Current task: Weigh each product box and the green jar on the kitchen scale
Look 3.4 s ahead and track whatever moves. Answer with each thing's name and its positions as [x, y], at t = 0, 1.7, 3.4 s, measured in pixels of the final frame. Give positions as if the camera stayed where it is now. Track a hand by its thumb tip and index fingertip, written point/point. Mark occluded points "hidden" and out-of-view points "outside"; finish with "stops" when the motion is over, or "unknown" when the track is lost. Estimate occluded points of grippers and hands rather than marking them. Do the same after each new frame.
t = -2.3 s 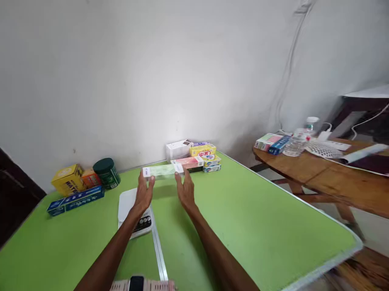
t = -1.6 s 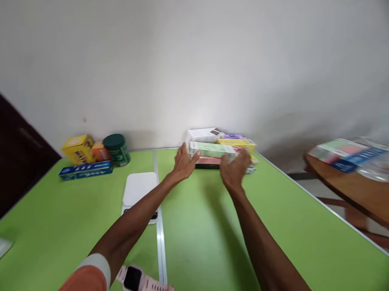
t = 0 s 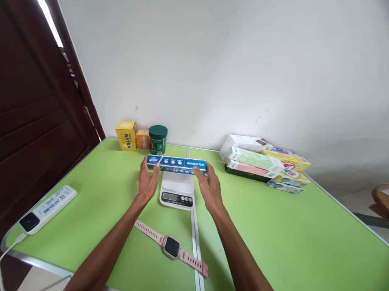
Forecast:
long blue toothpaste box: [176, 165] [180, 172] [278, 192]
left hand: [156, 161]/[148, 155] [159, 167]/[156, 163] [239, 201]/[215, 176]
right hand: [194, 166]/[199, 160] [206, 182]/[203, 171] [286, 212]/[313, 200]

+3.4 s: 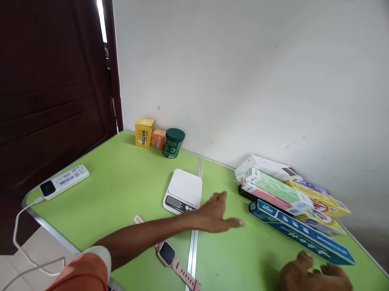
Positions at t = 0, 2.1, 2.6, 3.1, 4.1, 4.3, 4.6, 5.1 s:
dark green jar: [173, 143] [192, 169] [193, 170] [193, 170] [260, 214] [337, 275] [375, 290] [368, 277]
left hand: [249, 227]/[227, 192] [187, 174]/[179, 158] [162, 162]/[162, 160] [161, 162]/[162, 159] [283, 252]/[262, 207] outside/[337, 256] outside/[362, 263] [309, 278]/[291, 236]
right hand: [304, 256]/[345, 253] [228, 179]/[208, 173] [225, 193]/[214, 186] unknown

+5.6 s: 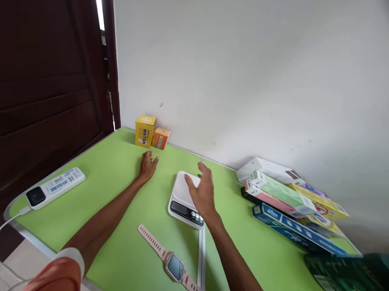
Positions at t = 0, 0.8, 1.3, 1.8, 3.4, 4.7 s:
small orange package: [160, 138] [161, 138] [157, 152] [196, 176] [206, 185] [291, 237]
left hand: [159, 158]/[155, 153] [158, 147]/[154, 143] [154, 153]/[150, 149] [188, 183]/[184, 170] [185, 170]/[181, 162] [322, 254]/[295, 222]
right hand: [187, 174]/[197, 162] [158, 141]/[166, 138] [155, 156]/[161, 149] [192, 182]/[198, 170] [238, 201]/[223, 189] [314, 260]/[302, 246]

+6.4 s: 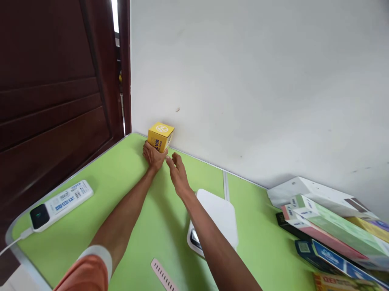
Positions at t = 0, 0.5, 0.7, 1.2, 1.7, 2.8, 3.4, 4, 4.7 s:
yellow WATER box: [160, 138] [157, 170] [182, 174] [241, 205] [233, 203] [233, 203] [234, 193] outside outside
left hand: [165, 150]/[149, 141] [159, 187]/[143, 174] [172, 193]/[159, 177] [240, 242]/[217, 201] [192, 201]/[184, 185] [193, 202]/[186, 184] [225, 217]/[216, 196] outside outside

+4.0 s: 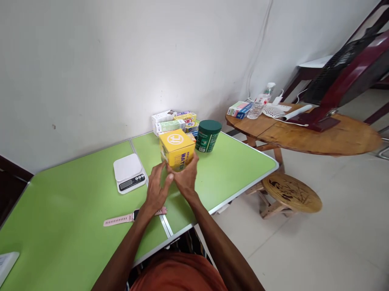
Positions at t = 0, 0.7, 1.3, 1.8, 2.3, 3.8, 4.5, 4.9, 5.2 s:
small orange package: [187, 146] [187, 146] [187, 144] [186, 148] [174, 162] [126, 160] stops
yellow WATER box: [177, 150] [208, 156] stops
left hand: [170, 174]/[165, 161] [186, 187]/[183, 177] [190, 151]/[181, 133] [186, 152]/[181, 142] [174, 170]/[164, 158] [111, 184]/[110, 180] [113, 182]/[113, 179] stops
right hand: [167, 163]/[190, 150] [202, 164]/[228, 157] [205, 160]/[203, 162] [190, 165]/[189, 167] unknown

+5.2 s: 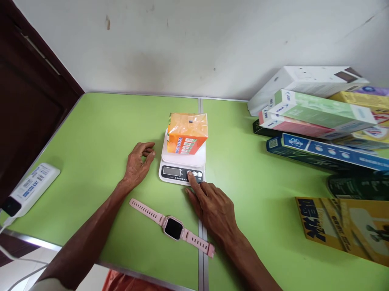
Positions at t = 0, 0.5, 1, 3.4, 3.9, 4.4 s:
small orange package: [187, 134] [187, 134] [184, 135] [104, 99] stops
yellow WATER box: [348, 228] [348, 228] [348, 228] outside [352, 187] [193, 130]
left hand: [153, 152]/[155, 146] [152, 144]/[153, 140] [188, 149]/[161, 122] outside/[328, 187] outside/[294, 160] [183, 142]/[176, 120]
right hand: [189, 189]/[187, 172] [201, 176]/[203, 157] [211, 151]/[199, 134] outside [388, 237]/[306, 186] [213, 149]/[192, 137]

